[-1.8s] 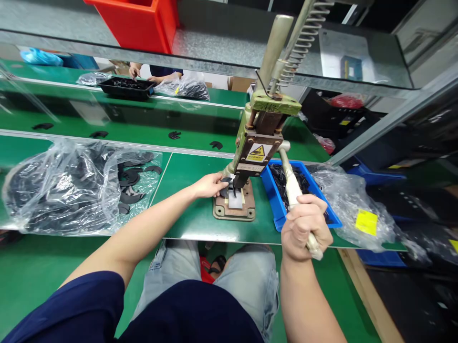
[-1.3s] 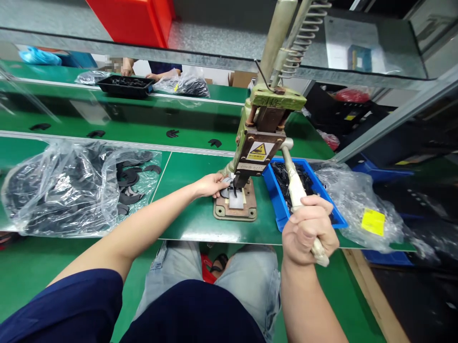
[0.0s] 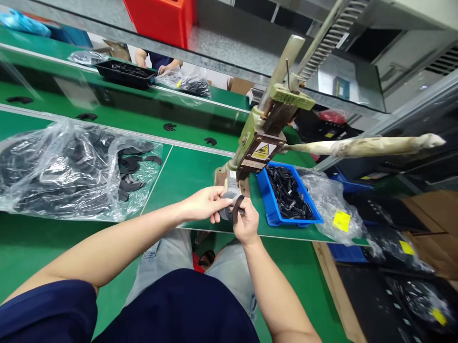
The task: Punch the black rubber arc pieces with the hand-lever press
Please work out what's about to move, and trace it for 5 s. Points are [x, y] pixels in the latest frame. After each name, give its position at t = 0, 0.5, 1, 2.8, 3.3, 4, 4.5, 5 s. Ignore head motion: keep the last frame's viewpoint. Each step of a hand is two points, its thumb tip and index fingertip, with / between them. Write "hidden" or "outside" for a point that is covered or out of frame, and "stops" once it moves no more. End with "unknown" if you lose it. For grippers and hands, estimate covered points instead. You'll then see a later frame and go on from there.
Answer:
black rubber arc assembly: [232, 205] [230, 203] [231, 207] hidden [230, 146] stops
small black strip: hidden hidden hidden hidden hidden hidden [297, 191] [272, 207]
left hand: [238, 200]/[227, 204] [233, 202]/[224, 201] [238, 205]/[227, 201] [198, 187]/[194, 184] [199, 185]/[196, 184] [197, 186]/[193, 184] [196, 185]/[193, 186] [223, 210]/[224, 204]

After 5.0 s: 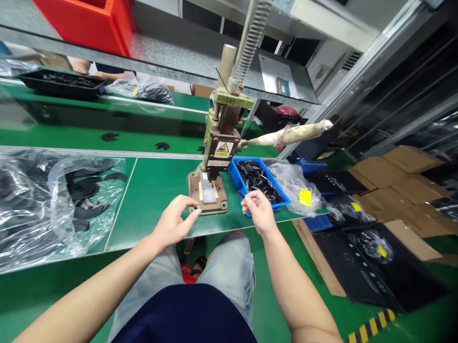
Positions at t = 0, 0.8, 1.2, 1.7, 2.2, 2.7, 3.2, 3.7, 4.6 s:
cream-wrapped press lever: [288, 135] [288, 135] [288, 135] [289, 131] [254, 178] stops
small black strip: [243, 198] [210, 223] [199, 197] hidden hidden hidden hidden hidden hidden
black rubber arc piece: hidden hidden hidden hidden hidden [121, 174] [140, 172] [189, 182] hidden
left hand: [198, 212]/[198, 206] [209, 229]/[212, 222] [199, 200]/[200, 199] [202, 186]/[206, 187] unknown
right hand: [245, 196]/[246, 197] [218, 214]/[220, 219] [233, 197]/[237, 188] [301, 126]/[291, 130] [253, 197]/[255, 205] [254, 198]/[255, 205] stops

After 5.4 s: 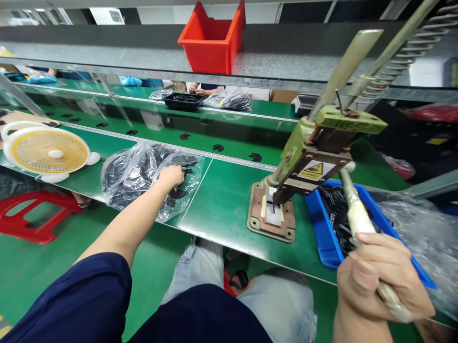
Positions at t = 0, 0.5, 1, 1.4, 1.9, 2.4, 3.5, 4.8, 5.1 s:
cream-wrapped press lever: [361, 224] [366, 229] [366, 229] [369, 230] outside outside stops
small black strip: [274, 204] [274, 204] [274, 204] [274, 204] [275, 206] [278, 227] [282, 239] hidden hidden
black rubber arc piece: hidden hidden hidden [269, 197] [269, 199] [270, 218] [273, 232] hidden hidden
black rubber arc piece: [186, 170] [237, 199] [262, 196] [264, 205] [265, 208] [265, 227] [270, 246] hidden hidden
left hand: [186, 173]/[180, 171] [234, 201]/[238, 197] [267, 203]/[259, 201] [271, 202]/[258, 201] [274, 203]/[262, 204] [276, 222]/[258, 221] [279, 234]/[257, 234] [235, 198]/[232, 195] [235, 199]/[232, 196]
right hand: [356, 262]/[357, 269] [362, 263]/[359, 274] [360, 264]/[361, 277] [365, 265]/[361, 276] outside [273, 232]/[274, 226] [276, 247]/[273, 242] [347, 173]/[353, 174] [345, 199]/[351, 198]

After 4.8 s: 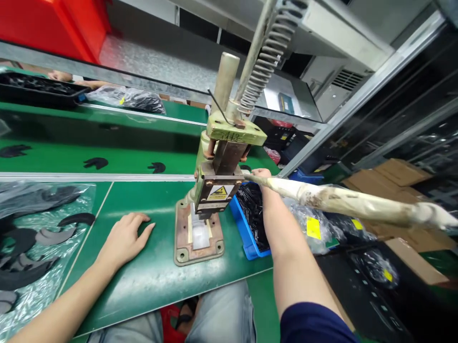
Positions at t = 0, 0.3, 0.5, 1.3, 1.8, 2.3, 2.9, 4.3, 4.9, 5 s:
cream-wrapped press lever: [343, 200] [343, 200] [343, 200] [343, 200] [343, 200] [343, 200] [343, 200] [254, 231] [258, 234] [257, 234]
small black strip: hidden hidden hidden [266, 215] [195, 287] [191, 295] [192, 269] hidden hidden hidden
black rubber arc piece: hidden hidden hidden hidden hidden hidden hidden [65, 221] [94, 216] [106, 213]
left hand: [153, 225]/[149, 221] [153, 226]/[149, 223] [152, 226]/[148, 223] [150, 227]/[147, 226] [191, 296]/[200, 283] [184, 309]/[190, 298] [184, 283]/[186, 261] [133, 219]/[136, 214] [96, 219]/[93, 215] [112, 213]/[103, 217]
right hand: [248, 169]/[251, 168] [249, 191]/[253, 188] [249, 216]/[252, 209] [264, 217]/[262, 211] [197, 291]/[199, 281] [198, 294]/[197, 286] [217, 267]/[217, 254] [259, 273]/[257, 270] [264, 279]/[258, 278] [265, 280]/[258, 278]

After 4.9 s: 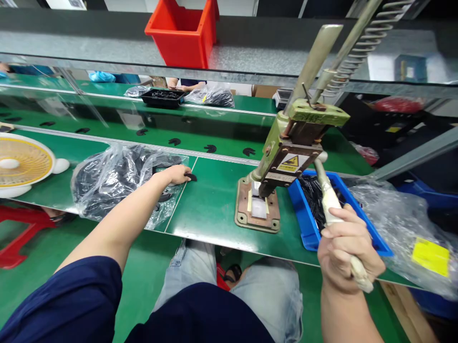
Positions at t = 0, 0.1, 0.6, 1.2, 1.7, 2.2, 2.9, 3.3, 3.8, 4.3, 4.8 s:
cream-wrapped press lever: [334, 210] [333, 209] [335, 212] [334, 210] [332, 206] [331, 208] [333, 208] [333, 208] [334, 211] [337, 209] outside
black rubber arc piece: [191, 177] [198, 176] [255, 192] [256, 192] hidden hidden hidden hidden hidden hidden [251, 198]
black rubber arc piece: hidden hidden hidden hidden hidden [174, 178] [223, 193] [236, 192] [249, 197] [249, 200] [248, 207]
left hand: [190, 181]/[188, 178] [199, 179]/[194, 180] [259, 194]/[247, 195] [263, 198]/[258, 196] [179, 181]/[176, 174] [174, 187]/[174, 178] [223, 196]/[223, 194] [241, 192]/[234, 195] [254, 195]/[246, 196] [258, 196]/[247, 197] [255, 199]/[243, 202]
right hand: [336, 247]/[327, 251] [338, 248]/[327, 251] [338, 251]/[327, 252] [339, 250]/[329, 252] [338, 251]/[333, 250] [335, 245]/[330, 249] [338, 245]/[329, 250] [340, 247]/[328, 250] [341, 247]/[328, 250] [348, 242]/[340, 250] [322, 204]/[335, 195]

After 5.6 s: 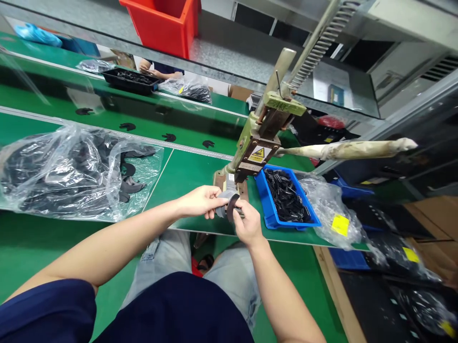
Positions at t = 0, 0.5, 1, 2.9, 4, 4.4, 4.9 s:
small black strip: [232, 207] [218, 199] [205, 192] hidden hidden hidden hidden
black rubber arc piece: [228, 197] [218, 195] [205, 197] hidden hidden hidden hidden
black rubber arc piece: [223, 208] [214, 204] [204, 209] hidden hidden hidden hidden
small black strip: hidden hidden hidden hidden [257, 206] [227, 214] [226, 213]
left hand: [230, 200]/[218, 202] [223, 209]/[206, 206] [229, 204]/[212, 206] [199, 192]/[195, 189] [210, 199]/[209, 194] [223, 219]/[226, 213] [222, 218]/[225, 213]

